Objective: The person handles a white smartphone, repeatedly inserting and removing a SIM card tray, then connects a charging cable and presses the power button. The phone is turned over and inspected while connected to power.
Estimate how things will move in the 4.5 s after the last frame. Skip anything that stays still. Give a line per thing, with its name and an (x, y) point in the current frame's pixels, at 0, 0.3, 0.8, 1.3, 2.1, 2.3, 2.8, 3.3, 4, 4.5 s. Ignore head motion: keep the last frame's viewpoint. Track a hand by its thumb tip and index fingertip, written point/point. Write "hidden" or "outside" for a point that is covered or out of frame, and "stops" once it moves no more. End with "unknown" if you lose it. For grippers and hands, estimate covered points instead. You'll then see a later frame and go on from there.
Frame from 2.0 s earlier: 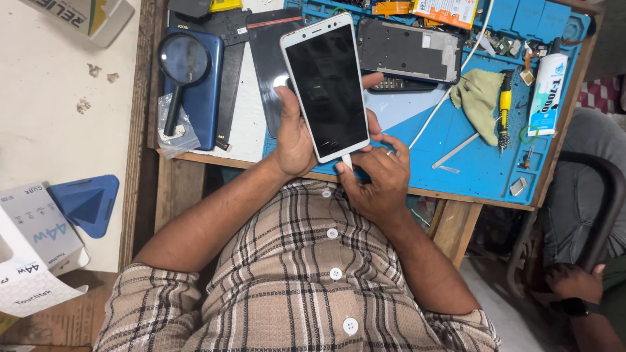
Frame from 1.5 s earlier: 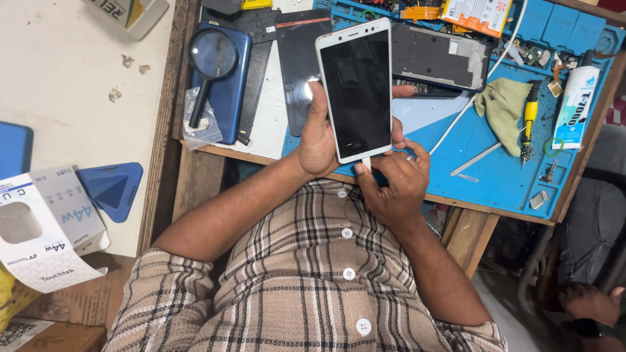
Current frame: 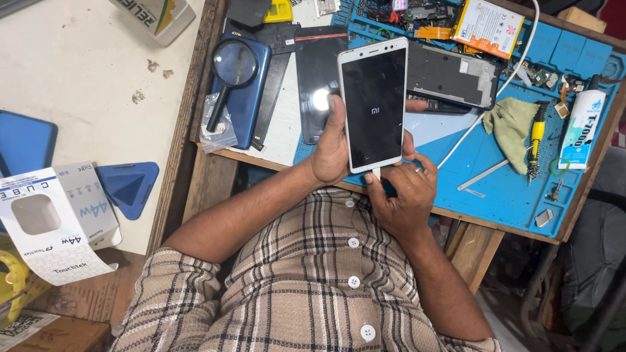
white and gold smartphone: (374, 106) (375, 103) (421, 113) (424, 118) stops
white charging cable: (499, 94) (505, 90) (528, 38) (517, 30) (526, 26) (527, 24) (528, 24) (527, 24) (532, 20) (534, 18)
left hand: (326, 98)/(415, 101) (326, 94)/(417, 97) (395, 137)/(401, 107) (399, 138)/(408, 112) stops
right hand: (366, 173)/(376, 176) (368, 172)/(379, 175) (416, 165)/(422, 153) (449, 159)/(425, 144) (453, 161)/(427, 142) (450, 162)/(426, 141) (446, 160)/(427, 140) (443, 161)/(423, 143) (433, 156)/(423, 144) (424, 154)/(419, 142)

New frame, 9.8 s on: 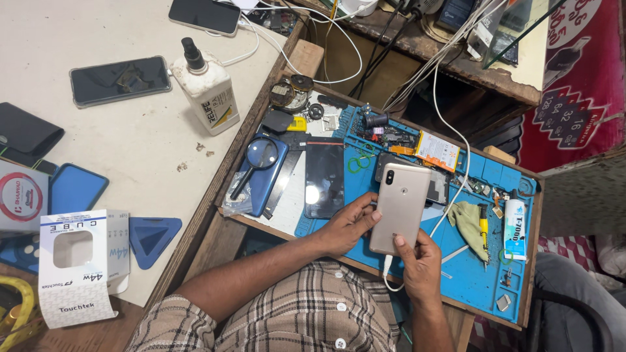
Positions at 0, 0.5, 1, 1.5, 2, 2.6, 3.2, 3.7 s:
right hand: (398, 238)/(395, 229) (406, 237)/(403, 232) (415, 235)/(403, 232) stops

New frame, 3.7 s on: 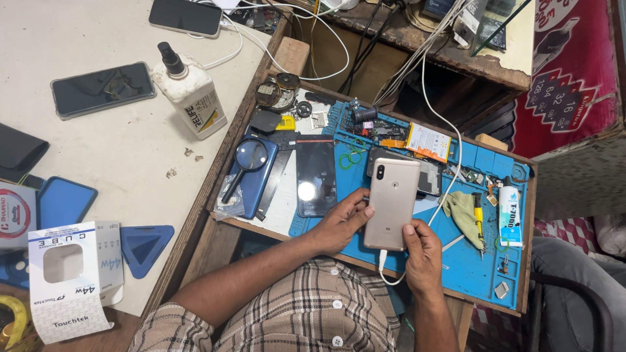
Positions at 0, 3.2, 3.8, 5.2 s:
white and gold smartphone: (392, 204) (365, 211) (369, 216) (369, 218)
white charging cable: (461, 144) (430, 113) stops
left hand: (373, 209)/(382, 202) (373, 220)/(385, 213) (375, 223)/(384, 214) (378, 222)/(389, 218)
right hand: (407, 226)/(395, 226) outside outside outside

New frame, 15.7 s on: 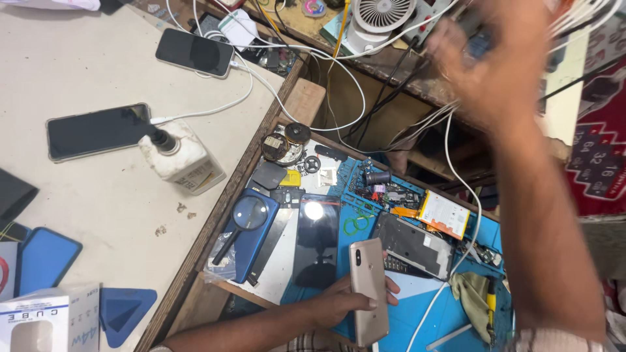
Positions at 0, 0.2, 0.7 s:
white and gold smartphone: (369, 291) (362, 289) (371, 304)
white charging cable: (479, 207) (469, 201) (471, 238)
left hand: (372, 299)/(387, 275) (370, 281)/(386, 286) (374, 277)/(366, 235)

